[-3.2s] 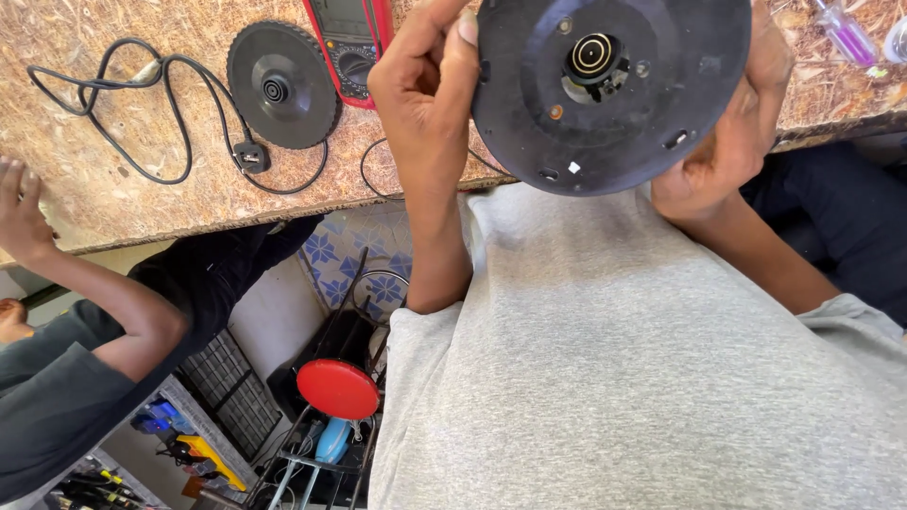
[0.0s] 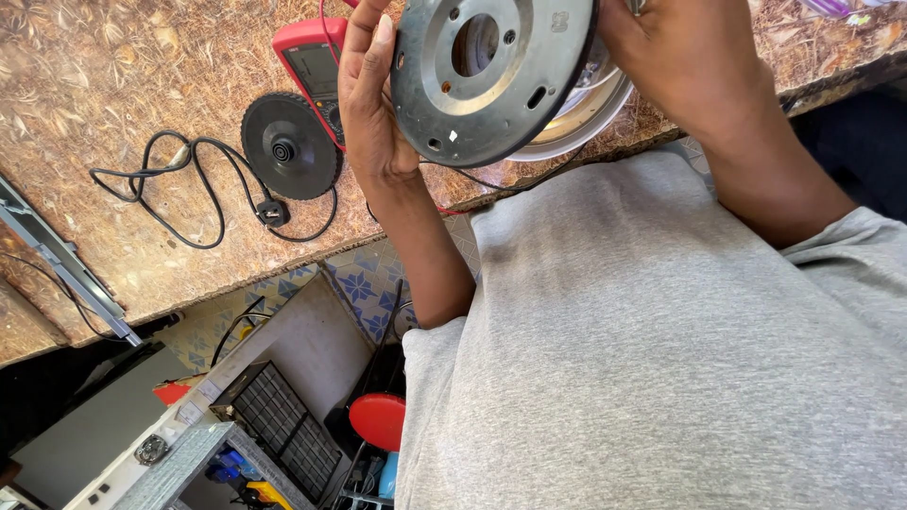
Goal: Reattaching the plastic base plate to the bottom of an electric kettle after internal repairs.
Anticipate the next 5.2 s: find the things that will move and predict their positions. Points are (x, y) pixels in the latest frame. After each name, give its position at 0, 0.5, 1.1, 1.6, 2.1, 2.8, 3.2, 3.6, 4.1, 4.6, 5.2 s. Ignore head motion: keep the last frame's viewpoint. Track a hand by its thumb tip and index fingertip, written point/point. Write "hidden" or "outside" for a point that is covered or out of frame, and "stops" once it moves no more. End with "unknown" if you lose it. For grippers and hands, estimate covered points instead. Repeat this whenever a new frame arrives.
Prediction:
black round plastic kettle base plate: (489, 57) (482, 55) (536, 84) (545, 99) (555, 104) (556, 100) (556, 86) (546, 80) (550, 73) (553, 52) (543, 87)
white electric kettle body: hidden (575, 85) (542, 89) (543, 99) (549, 110) (548, 111) (548, 95) (544, 90) (547, 81) (550, 60) (539, 96)
left hand: (384, 29)/outside (391, 24)/outside (423, 39)/(434, 16) (444, 48)/(456, 56) (446, 39)/(451, 86) (495, 35)/(496, 64) (493, 14)/(502, 27) (492, 26)/(501, 4) (495, 17)/(503, 15) (445, 113)/(490, 18) (444, 109)/(459, 27)

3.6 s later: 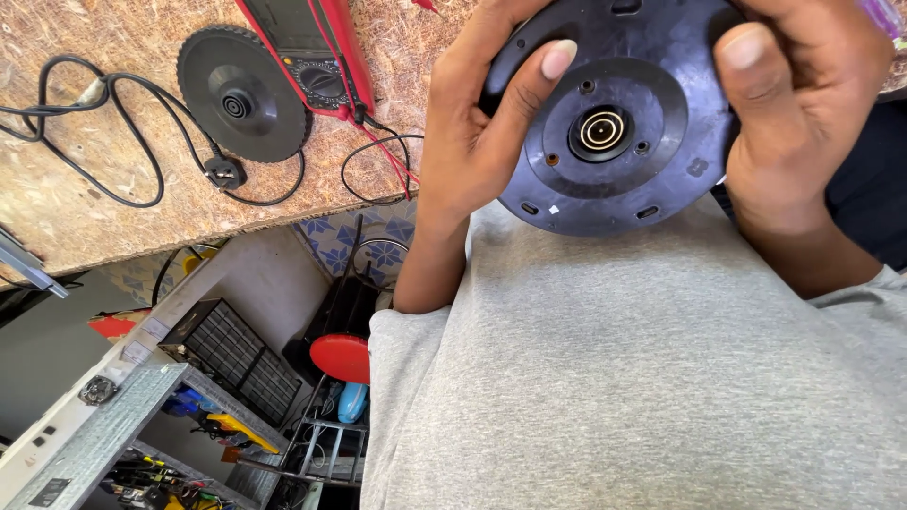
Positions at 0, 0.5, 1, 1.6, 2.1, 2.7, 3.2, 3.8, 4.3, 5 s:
black round plastic kettle base plate: (607, 119) (616, 114) (629, 94) (599, 123) (616, 126) (611, 133) (595, 129) (581, 140) (568, 128) (561, 133)
white electric kettle body: (601, 132) (610, 124) (623, 104) (591, 134) (609, 138) (602, 147) (592, 144) (557, 27) (535, 12) (529, 22)
left hand: (559, 50)/(568, 9) (566, 40)/(570, 28) (480, 156)/(550, 27) (475, 141)/(500, 20) (493, 151)/(523, 30) (495, 147)/(525, 50) (489, 140)/(498, 32) (479, 135)/(492, 63) (475, 127)/(495, 59) (478, 112)/(487, 62)
right hand: (740, 42)/outside (733, 144)/(754, 30) (782, 72)/outside (633, 258)/(761, 23) (639, 259)/(798, 38) (694, 198)/(741, 73) (701, 194)/(729, 69) (680, 153)/(727, 53) (675, 132)/(677, 19) (665, 144)/(675, 39)

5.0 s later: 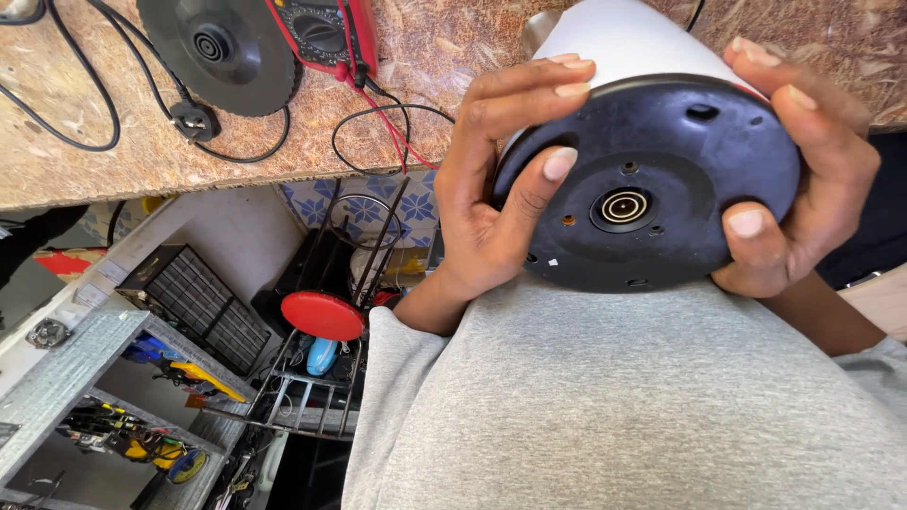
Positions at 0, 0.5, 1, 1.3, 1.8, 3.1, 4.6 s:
black round plastic kettle base plate: (641, 187) (651, 181) (648, 184) (641, 178) (643, 172) (490, 388) (604, 266)
white electric kettle body: (628, 50) (659, 44) (657, 48) (652, 46) (659, 37) (537, 240) (700, 150)
left hand: (554, 155)/(571, 93) (569, 149)/(611, 66) (575, 142)/(611, 68) (566, 142)/(592, 65) (562, 139)/(580, 63) (423, 401)/(364, 350) (622, 328)/(547, 192)
right hand: (749, 208)/(801, 100) (755, 203)/(802, 84) (759, 204)/(808, 88) (752, 195)/(797, 80) (760, 188)/(777, 67) (549, 385)/(472, 359) (661, 209)/(603, 155)

